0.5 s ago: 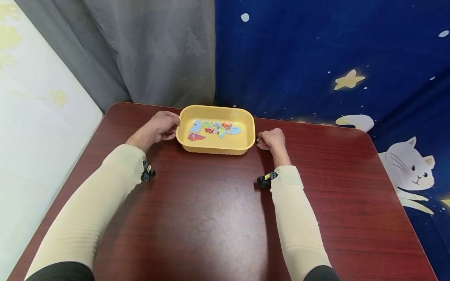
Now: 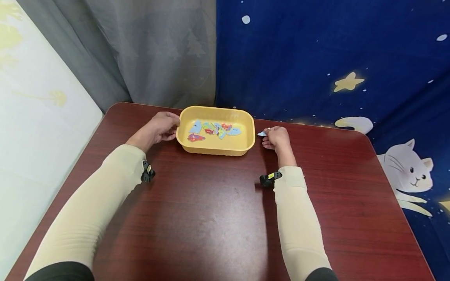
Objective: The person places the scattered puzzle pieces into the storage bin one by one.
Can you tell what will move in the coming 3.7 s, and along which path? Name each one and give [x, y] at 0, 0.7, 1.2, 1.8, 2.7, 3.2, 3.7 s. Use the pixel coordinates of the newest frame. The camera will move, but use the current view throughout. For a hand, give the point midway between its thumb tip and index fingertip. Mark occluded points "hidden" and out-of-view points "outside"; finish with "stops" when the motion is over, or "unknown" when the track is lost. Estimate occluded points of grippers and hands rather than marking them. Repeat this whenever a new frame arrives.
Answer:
light blue puzzle piece: [262, 133] [266, 119] [259, 117] [243, 118] [217, 131] [212, 137] [208, 139]
right hand: [261, 131] [265, 114] [256, 113] [240, 115] [215, 129] [209, 135] [207, 138]

